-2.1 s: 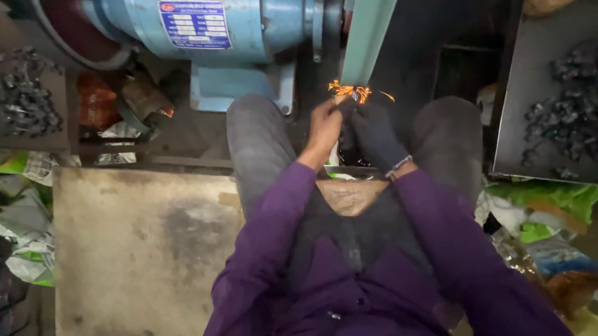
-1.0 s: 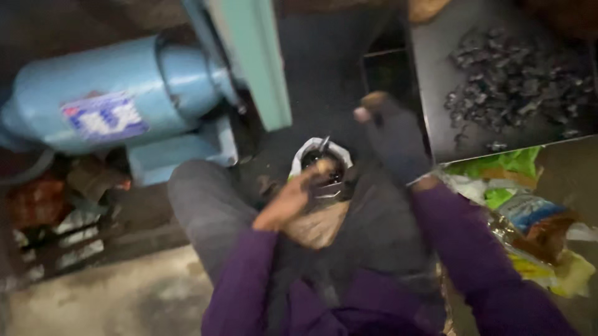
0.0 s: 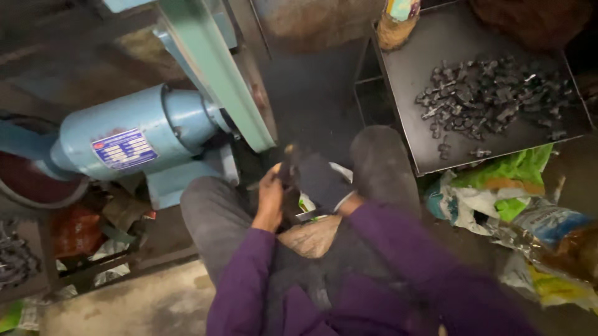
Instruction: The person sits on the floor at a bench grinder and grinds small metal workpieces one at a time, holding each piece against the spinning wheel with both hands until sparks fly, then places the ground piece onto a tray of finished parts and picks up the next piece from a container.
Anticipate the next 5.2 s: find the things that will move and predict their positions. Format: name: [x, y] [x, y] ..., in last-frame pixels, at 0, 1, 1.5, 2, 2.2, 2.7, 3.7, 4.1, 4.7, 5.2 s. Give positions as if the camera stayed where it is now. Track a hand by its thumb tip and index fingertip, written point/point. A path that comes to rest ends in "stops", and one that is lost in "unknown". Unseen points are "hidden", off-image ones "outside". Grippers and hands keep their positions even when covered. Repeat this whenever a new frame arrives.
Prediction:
small metal workpiece: [286, 170] [282, 154] [281, 152] [286, 157] [287, 143] [282, 156] [289, 154] [305, 146] hidden hidden
left hand: [280, 169]/[285, 162] [282, 171]/[283, 157] [278, 167]/[287, 151] [279, 167]/[279, 150] [289, 166]/[290, 145] [283, 165]/[288, 159] [281, 168]/[286, 155] [301, 171]/[302, 146] [309, 202]/[312, 176] [307, 201]/[308, 178]
right hand: [292, 170]/[296, 164] [285, 168]/[287, 158] [286, 152]/[284, 158] [289, 154]/[284, 158] [294, 142]/[291, 148] [283, 169]/[284, 172] [290, 144]/[288, 146] [311, 151]/[309, 141] [408, 102]/[408, 87] [436, 82]/[436, 77]

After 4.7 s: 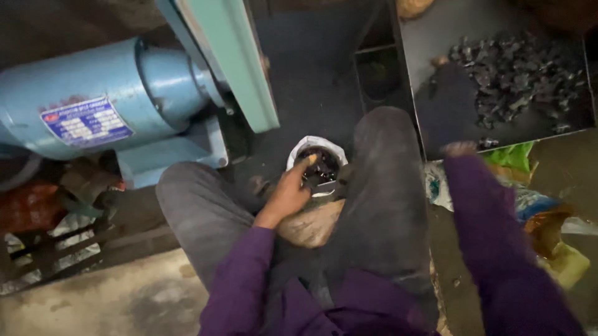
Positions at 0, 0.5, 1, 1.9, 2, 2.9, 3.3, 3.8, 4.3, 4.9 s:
small metal workpiece: hidden hidden [302, 135] [275, 152] [276, 153] [283, 138] [278, 131] [285, 135] [285, 135] [283, 149]
left hand: [306, 186]/[310, 159] [304, 185]/[305, 160] [279, 162]/[281, 138] [271, 161]/[270, 138] [274, 158]/[273, 137] [279, 145]/[286, 133] [274, 136]/[285, 126] [281, 151]/[279, 130] [282, 149]/[283, 133] [274, 146]/[281, 137]
right hand: [429, 85]/[432, 68] [455, 63]/[455, 57] [305, 134]/[300, 116] [282, 165]/[280, 172] [285, 166]/[281, 172] [286, 152]/[285, 151] [284, 133]/[279, 136] [289, 134]/[283, 136] [287, 156]/[286, 154] [284, 160]/[289, 157]

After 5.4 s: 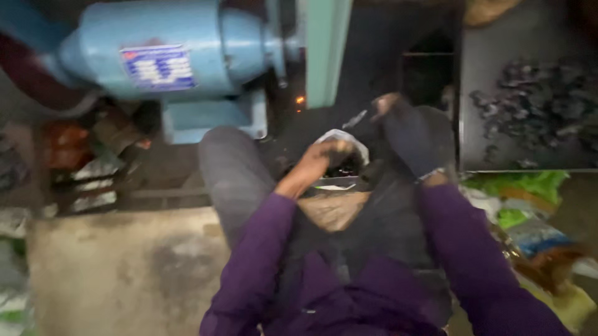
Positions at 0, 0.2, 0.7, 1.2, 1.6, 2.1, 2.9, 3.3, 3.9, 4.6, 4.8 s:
small metal workpiece: hidden hidden [316, 138] [322, 112] [325, 123] [327, 117] [331, 122] [318, 116] [339, 103] hidden hidden
left hand: [335, 158]/[355, 144] [333, 184]/[340, 167] [313, 141]/[315, 121] [313, 135]/[321, 120] [319, 124]/[329, 118] [319, 127]/[325, 116] [322, 136]/[325, 114] [316, 125]/[325, 122] [328, 135]/[332, 112] [345, 174]/[365, 150] [338, 168]/[357, 145]
right hand: [387, 107]/[388, 106] [476, 96]/[486, 83] [321, 149]/[319, 155] [327, 115]/[323, 120] [329, 134]/[325, 136] [331, 128]/[326, 126] [329, 134]/[327, 129] [322, 128]/[319, 133] [347, 96]/[338, 101] [478, 97]/[477, 89] [471, 86]/[470, 80]

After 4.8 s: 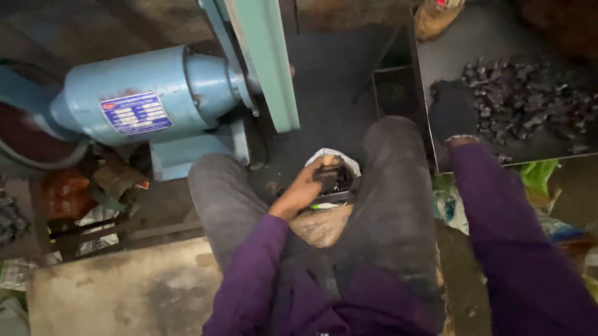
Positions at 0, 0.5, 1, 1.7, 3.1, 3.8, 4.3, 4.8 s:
small metal workpiece: hidden [294, 156] [301, 136] [301, 140] [304, 139] [305, 147] hidden hidden
left hand: [321, 186]/[336, 162] [289, 159]/[291, 145] [296, 154]/[304, 143] [295, 151]/[306, 142] [297, 155]/[303, 142] [295, 153]/[300, 141] [333, 207]/[355, 182] [319, 160]/[324, 148]
right hand: [434, 93]/[432, 88] [301, 163]/[300, 159] [301, 143]/[299, 147] [308, 148]/[303, 151] [304, 158]/[305, 156] [305, 147]/[306, 142] [401, 106]/[405, 100] [356, 116]/[355, 111]

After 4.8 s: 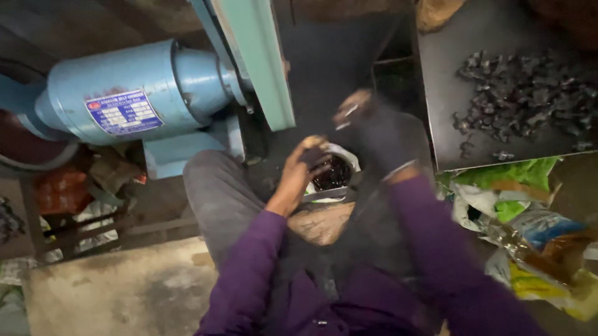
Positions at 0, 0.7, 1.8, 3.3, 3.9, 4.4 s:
small metal workpiece: [348, 115] [295, 131] [300, 145] [300, 137] hidden hidden
left hand: [316, 158]/[321, 144] [291, 152]/[298, 141] [291, 155]/[294, 141] [293, 145]/[299, 134] [322, 199]/[327, 177] [301, 157]/[304, 140]
right hand: [353, 113]/[352, 108] [296, 137]/[294, 143] [300, 154]/[299, 144] [306, 129]/[303, 129] [461, 57]/[472, 44] [332, 129]/[335, 111]

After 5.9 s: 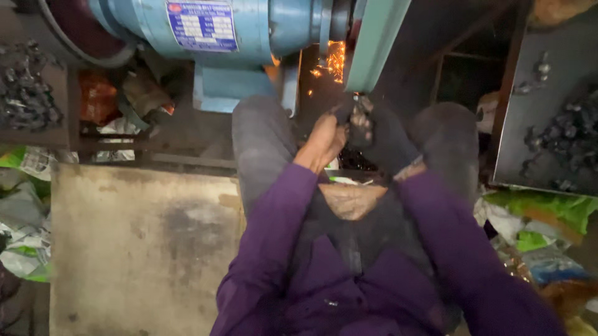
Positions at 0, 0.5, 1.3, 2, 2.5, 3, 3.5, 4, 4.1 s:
small metal workpiece: [356, 101] [360, 110] [353, 103] [382, 97] hidden hidden hidden hidden hidden
small metal workpiece: [543, 66] [543, 66] [543, 66] [543, 66] [443, 97] [352, 124] [360, 103] stops
left hand: [352, 110]/[363, 104] [344, 124]/[350, 102] [344, 115]/[354, 105] [362, 125]/[371, 111] [379, 170]/[398, 152] [342, 129]/[345, 105] [345, 127]/[353, 114] [347, 113]/[360, 107] [343, 114]/[355, 103]
right hand: [363, 103]/[359, 110] [368, 109]/[360, 110] [351, 122]/[348, 118] [394, 91]/[384, 93] [527, 59]/[542, 46] [357, 136]/[351, 139] [362, 111]/[355, 110] [364, 112]/[356, 119] [366, 104]/[360, 110]

